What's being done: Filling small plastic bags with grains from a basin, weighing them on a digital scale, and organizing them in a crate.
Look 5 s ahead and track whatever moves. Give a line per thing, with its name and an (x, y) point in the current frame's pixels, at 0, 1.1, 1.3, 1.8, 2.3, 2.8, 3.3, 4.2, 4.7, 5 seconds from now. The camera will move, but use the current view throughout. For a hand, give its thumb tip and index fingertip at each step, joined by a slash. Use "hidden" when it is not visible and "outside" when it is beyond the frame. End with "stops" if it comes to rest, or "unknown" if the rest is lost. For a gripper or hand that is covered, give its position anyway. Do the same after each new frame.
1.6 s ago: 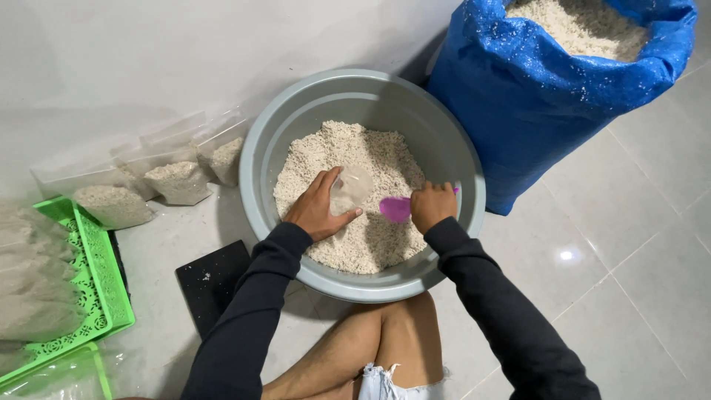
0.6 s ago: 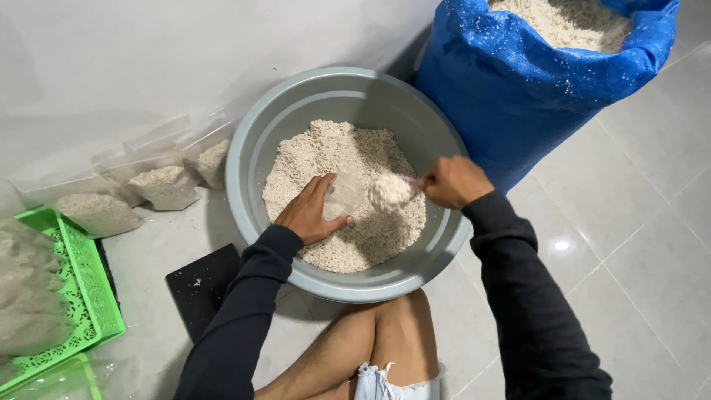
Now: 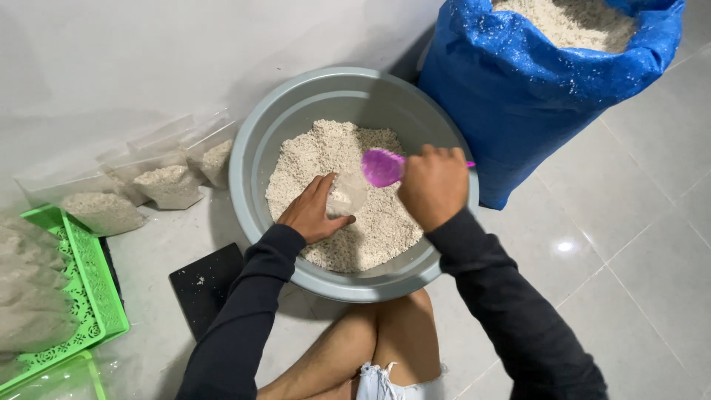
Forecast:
purple plastic scoop: (393, 168) (397, 217) (402, 187) (367, 186) (370, 221) (366, 231) stops
small clear zip bag of grains: (345, 196) (331, 209) (334, 208) (338, 208) (332, 206) (343, 204) (342, 208) (217, 283) (178, 318) (185, 312)
left hand: (350, 216)/(335, 174) (313, 196)/(334, 186) (323, 191)/(332, 190) (326, 189)/(327, 193) (323, 195)/(321, 194) (316, 186)/(313, 188) (320, 189)/(318, 194) (146, 308)/(169, 303) (122, 349)/(143, 341) (140, 333)/(146, 319)
right hand: (415, 173)/(417, 172) (416, 214)/(417, 220) (425, 187)/(431, 194) (387, 195)/(388, 191) (383, 208)/(385, 187) (379, 191)/(369, 193) (380, 196)/(375, 197) (262, 268)/(247, 276) (205, 299)/(190, 302) (211, 298)/(197, 299)

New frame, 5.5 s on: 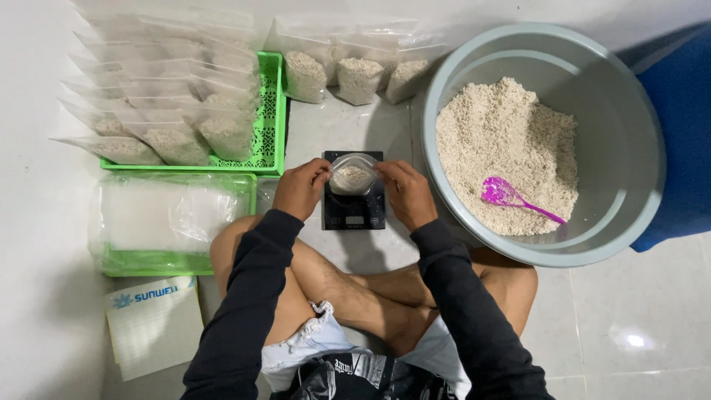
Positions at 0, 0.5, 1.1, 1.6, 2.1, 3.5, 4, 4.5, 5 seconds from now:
left hand: (326, 175)/(331, 170) (287, 192)/(295, 188) (289, 192)/(298, 189) (315, 196)/(316, 169) (339, 173)/(336, 163) (337, 172)/(334, 173) (344, 170)/(345, 172) (337, 170)/(339, 175) (349, 171)/(347, 173)
right hand: (384, 173)/(374, 164) (421, 255)/(417, 255) (425, 256)/(421, 262) (405, 241)/(402, 242) (357, 176)/(364, 163) (349, 180)/(353, 173) (349, 180)/(354, 175) (352, 180)/(357, 174) (356, 177)/(359, 173)

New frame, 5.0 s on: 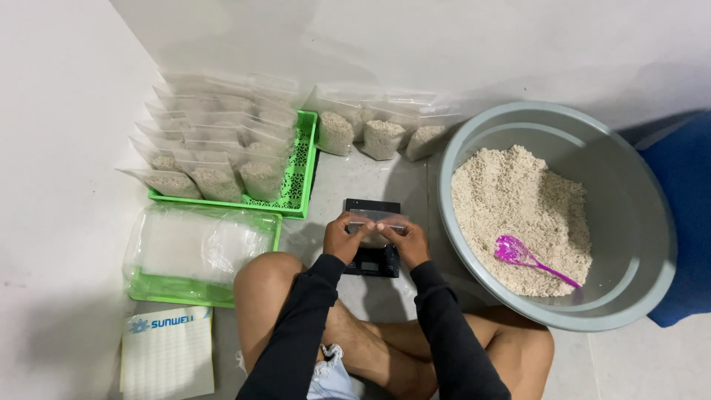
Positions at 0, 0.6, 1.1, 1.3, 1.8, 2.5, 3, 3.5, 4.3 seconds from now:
small clear zip bag of grains: (373, 230) (377, 229) (377, 226) (382, 228) (383, 229) (376, 232) (372, 233) (371, 234) (250, 190)
left hand: (371, 220)/(369, 222) (372, 222)/(369, 223) (363, 222)/(359, 224) (377, 228)/(373, 223) (380, 229)/(377, 228) (363, 222)/(362, 225) (358, 225)/(350, 226) (349, 227)/(353, 232) (234, 192)/(229, 194)
right hand: (377, 226)/(380, 223) (387, 226)/(389, 227) (396, 227)/(399, 227) (393, 227)/(398, 226) (385, 230)/(389, 228) (397, 231)/(398, 232) (395, 230)/(399, 230) (392, 232)/(389, 236) (262, 197)/(267, 189)

